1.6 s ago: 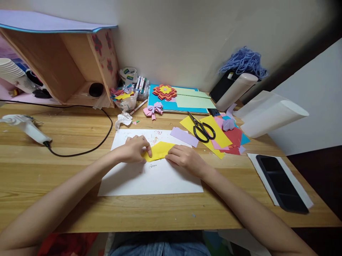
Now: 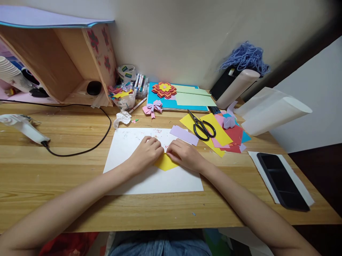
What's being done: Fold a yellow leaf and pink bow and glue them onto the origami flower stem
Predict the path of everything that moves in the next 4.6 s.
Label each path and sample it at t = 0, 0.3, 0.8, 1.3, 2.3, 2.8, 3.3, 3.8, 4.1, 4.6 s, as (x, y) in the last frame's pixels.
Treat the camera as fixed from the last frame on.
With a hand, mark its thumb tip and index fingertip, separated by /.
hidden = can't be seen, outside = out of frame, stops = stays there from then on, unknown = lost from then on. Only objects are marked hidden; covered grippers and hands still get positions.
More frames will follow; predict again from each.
left hand: (160, 151)/(160, 153) (161, 157)/(160, 160) (161, 164)/(164, 154) (159, 167)/(163, 155) (158, 167)/(162, 154) (158, 166)/(161, 154) (161, 160)/(161, 157) (164, 155)/(164, 155) stops
right hand: (169, 152)/(169, 154) (171, 153)/(172, 158) (170, 155)/(172, 160) (170, 155)/(172, 159) (179, 159)/(175, 160) (187, 159)/(183, 159) (188, 156)/(184, 155) (183, 155)/(182, 157) stops

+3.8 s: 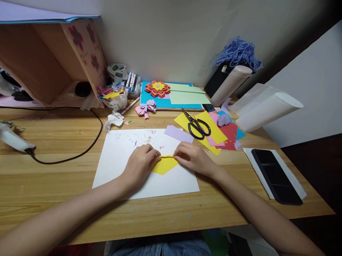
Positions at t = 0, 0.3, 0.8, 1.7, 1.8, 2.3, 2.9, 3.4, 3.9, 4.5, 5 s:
yellow pleated paper leaf: (165, 164) (165, 164) (166, 164) (164, 165) (164, 166) (163, 168) (160, 150) stops
left hand: (158, 157)/(158, 156) (159, 157)/(159, 158) (159, 156)/(158, 158) (159, 158)/(157, 157) (158, 158)/(155, 159) (158, 161)/(156, 162) (157, 155)/(158, 157) (158, 158)/(156, 160) (154, 156)/(151, 160) (154, 157)/(144, 158) (153, 156)/(141, 156)
right hand: (178, 156)/(177, 158) (178, 155)/(178, 157) (178, 154)/(179, 156) (169, 156)/(170, 154) (166, 158)/(167, 156) (168, 159)/(168, 159) (167, 155)/(166, 157) (164, 157)/(164, 159) (166, 154)/(167, 156) (174, 153)/(174, 155) (178, 153)/(180, 155)

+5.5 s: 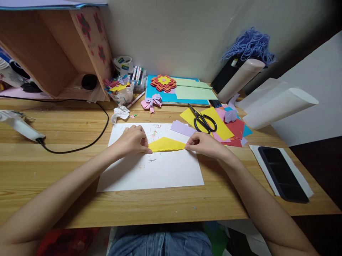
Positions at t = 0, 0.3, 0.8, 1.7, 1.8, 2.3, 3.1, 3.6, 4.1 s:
yellow pleated paper leaf: (166, 145) (165, 145) (166, 146) (164, 144) (162, 144) (160, 144) (164, 141) (165, 142) (168, 159)
left hand: (152, 153)/(145, 147) (149, 152)/(145, 147) (144, 152)/(145, 147) (144, 153)/(146, 147) (144, 153)/(146, 147) (145, 154)/(145, 147) (162, 150)/(160, 151) (162, 148)/(159, 152) (167, 151)/(165, 155)
right hand: (188, 148)/(188, 149) (190, 147)/(190, 149) (191, 148)/(192, 149) (184, 144)/(184, 145) (176, 152)/(173, 151) (171, 151)/(165, 152) (169, 150)/(166, 152) (170, 149)/(167, 149) (174, 151)/(172, 153)

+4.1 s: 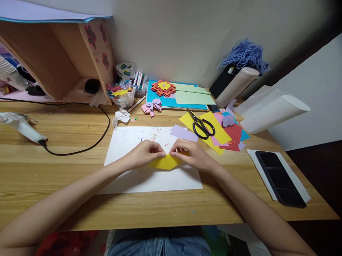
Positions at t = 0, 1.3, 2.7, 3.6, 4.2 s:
yellow pleated paper leaf: (167, 162) (167, 155) (165, 154) (164, 155) (167, 155)
left hand: (167, 154)/(164, 158) (159, 151)/(159, 154) (158, 163)/(161, 150) (156, 161)/(154, 149) (159, 161)/(162, 146)
right hand: (173, 154)/(172, 156) (172, 149)/(173, 153) (171, 150)/(172, 153) (172, 151)/(171, 153) (180, 154)/(174, 152)

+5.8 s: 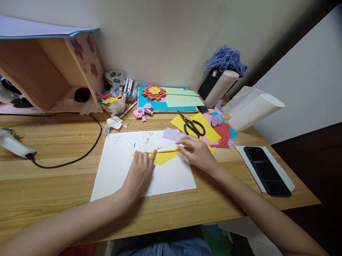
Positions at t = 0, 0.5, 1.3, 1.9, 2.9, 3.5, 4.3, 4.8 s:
left hand: (152, 164)/(156, 151) (155, 156)/(154, 155) (154, 158)/(157, 160) (158, 157)/(153, 159) (156, 157)/(149, 158) (156, 157)/(149, 158) (155, 158)/(155, 160) (155, 158)/(156, 160)
right hand: (180, 147)/(176, 146) (165, 154)/(167, 153) (165, 157)/(165, 160) (163, 156)/(165, 158) (173, 153)/(178, 154) (181, 151)/(186, 152) (174, 157)/(173, 158) (174, 157)/(175, 158)

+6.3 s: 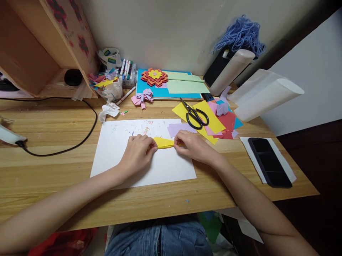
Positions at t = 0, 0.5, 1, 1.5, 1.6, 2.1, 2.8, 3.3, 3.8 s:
left hand: (155, 148)/(155, 149) (155, 147)/(150, 140) (154, 147)/(151, 138) (154, 147)/(159, 148) (154, 148)/(157, 149) (153, 149)/(155, 150) (152, 148)/(154, 151) (154, 151)/(154, 153) (153, 152)/(153, 154)
right hand: (178, 145)/(177, 146) (182, 141)/(183, 142) (180, 144)/(177, 145) (182, 143)/(179, 148) (182, 143)/(180, 148) (187, 144)/(184, 147) (188, 146)/(189, 152) (194, 147)/(192, 151) (181, 146)/(174, 142)

